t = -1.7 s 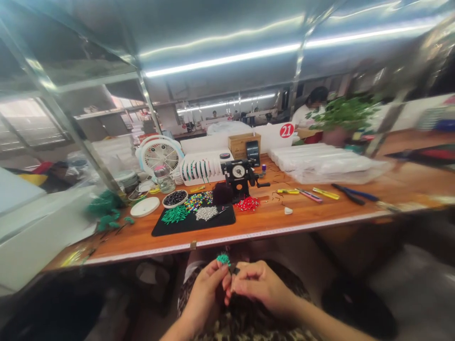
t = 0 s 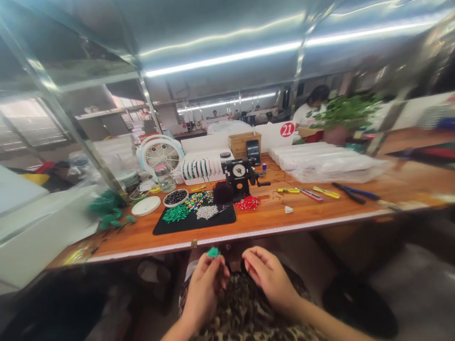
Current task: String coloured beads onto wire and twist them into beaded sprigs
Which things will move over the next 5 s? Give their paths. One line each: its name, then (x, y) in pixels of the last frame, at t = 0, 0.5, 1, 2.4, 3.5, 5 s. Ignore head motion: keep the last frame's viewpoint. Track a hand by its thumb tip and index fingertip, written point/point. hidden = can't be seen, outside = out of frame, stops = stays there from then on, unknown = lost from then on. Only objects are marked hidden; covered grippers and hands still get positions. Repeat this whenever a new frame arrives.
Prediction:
green beaded sprig: (213, 253) (225, 260) (219, 258) (222, 262) (202, 257) (189, 251)
left hand: (218, 254)/(217, 259) (234, 263)/(231, 273) (228, 261)/(221, 273) (230, 267)/(224, 275) (211, 260)/(209, 266) (201, 249)/(198, 261)
right hand: (244, 254)/(246, 265) (237, 259)/(240, 272) (238, 262)/(236, 271) (236, 269)/(234, 278) (232, 291)/(233, 276) (238, 280)/(246, 293)

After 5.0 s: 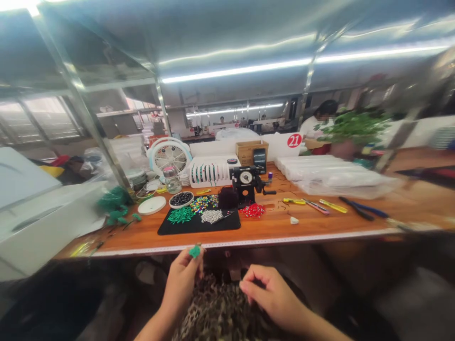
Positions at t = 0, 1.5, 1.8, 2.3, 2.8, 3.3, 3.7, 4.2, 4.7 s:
green beaded sprig: (195, 251) (200, 258) (222, 270) (171, 208) (178, 214) (186, 222) (213, 262) stops
left hand: (206, 250)/(203, 261) (213, 254)/(209, 259) (236, 268)/(234, 276) (180, 207)/(180, 212) (185, 189)/(183, 188) (201, 214)/(200, 220) (227, 257)/(228, 267) (224, 255)/(217, 283) (223, 255)/(223, 275)
right hand: (242, 284)/(249, 298) (272, 221)/(269, 226) (232, 293)/(229, 258) (246, 260)/(251, 271) (246, 258)/(250, 270) (241, 252)/(241, 262) (233, 281)/(235, 291) (231, 295)/(230, 300) (233, 293)/(233, 300)

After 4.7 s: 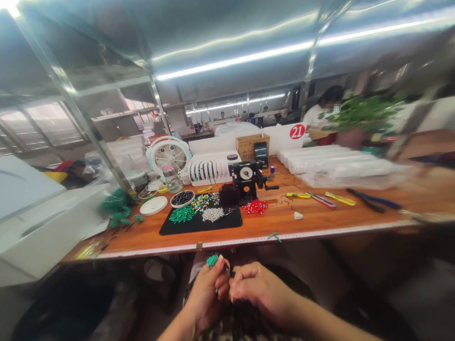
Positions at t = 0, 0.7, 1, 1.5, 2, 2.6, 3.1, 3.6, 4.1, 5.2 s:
green beaded sprig: (212, 260) (212, 263) (219, 263) (229, 263) (225, 262) (226, 262) (225, 262) (226, 263) (226, 267) (153, 223)
left hand: (223, 256)/(224, 275) (228, 256)/(233, 272) (233, 262)/(235, 274) (240, 269)/(237, 280) (234, 267)/(231, 278) (232, 270)/(226, 280) (231, 270)/(220, 289) (231, 271)/(221, 289) (235, 269)/(230, 276) (158, 219)/(157, 221)
right hand: (234, 294)/(234, 301) (237, 270)/(236, 286) (239, 264)/(241, 276) (238, 263)/(237, 272) (237, 265)/(237, 274) (238, 290)/(240, 292) (241, 294)/(243, 294) (241, 290)/(242, 290) (235, 271)/(239, 278) (232, 292)/(236, 302)

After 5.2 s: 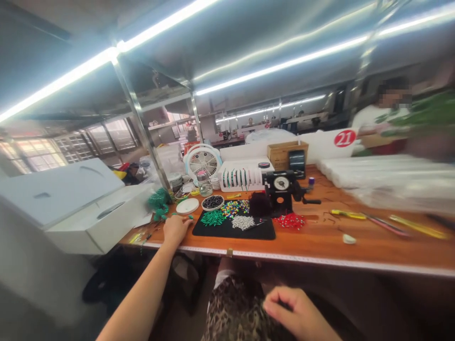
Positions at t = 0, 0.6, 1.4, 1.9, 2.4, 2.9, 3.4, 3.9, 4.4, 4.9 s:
pink-handled snips: (390, 227) (390, 227) (390, 227) (390, 227) (390, 227) (390, 227) (387, 215) (329, 226) (266, 272) (331, 227)
length of thin wire: hidden (265, 285) (269, 286) (259, 284) (253, 260) (253, 242) (248, 243) (252, 252) (255, 258) (254, 254)
left hand: (192, 215)/(191, 216) (265, 276)/(261, 283) (269, 287)/(266, 286) (250, 274)/(244, 287) (232, 260)/(225, 271) (256, 246)/(251, 251) (249, 245)/(248, 242) (252, 252)/(249, 254) (253, 257)/(250, 264) (253, 256)/(249, 262)
right hand: (263, 301)/(268, 314) (266, 290)/(264, 300) (271, 296)/(277, 306) (277, 304)/(273, 312) (300, 268)/(290, 272) (354, 212)/(350, 211) (397, 219)/(395, 221) (340, 236)/(338, 244) (269, 260)/(273, 292) (330, 230)/(326, 243)

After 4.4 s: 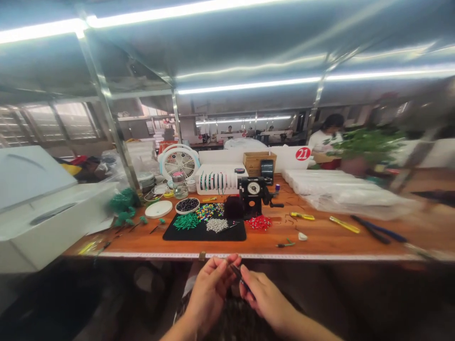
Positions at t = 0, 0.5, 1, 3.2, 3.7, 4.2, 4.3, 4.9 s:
pink-handled snips: (239, 274) (293, 230) (335, 227) stops
length of thin wire: (229, 262) (228, 259) (232, 257) (250, 235) (253, 229) (250, 231) (250, 233) (255, 242)
right hand: (242, 264)/(243, 295) (292, 233)/(289, 244) (254, 260)/(247, 240) (249, 235)/(252, 241) (258, 226)/(260, 233) (252, 234)/(251, 239) (252, 238)/(251, 243) (256, 243)/(258, 250)

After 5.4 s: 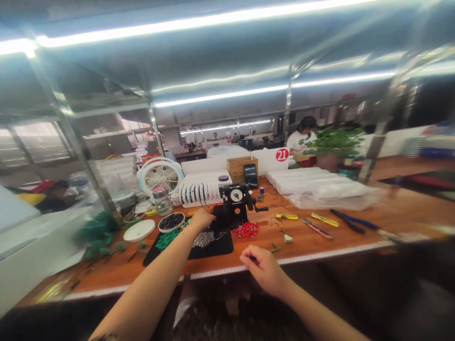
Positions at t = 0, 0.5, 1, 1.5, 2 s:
length of thin wire: (241, 256) (236, 250) (235, 258) (234, 257) (230, 260)
left hand: (215, 215)/(213, 215) (242, 252)/(242, 265) (249, 284)/(243, 285) (250, 284)/(246, 291) (226, 258)/(229, 258)
right hand: (243, 257)/(245, 264) (238, 247)/(236, 253) (233, 253)/(237, 261) (232, 253)/(236, 260) (234, 259)/(236, 267)

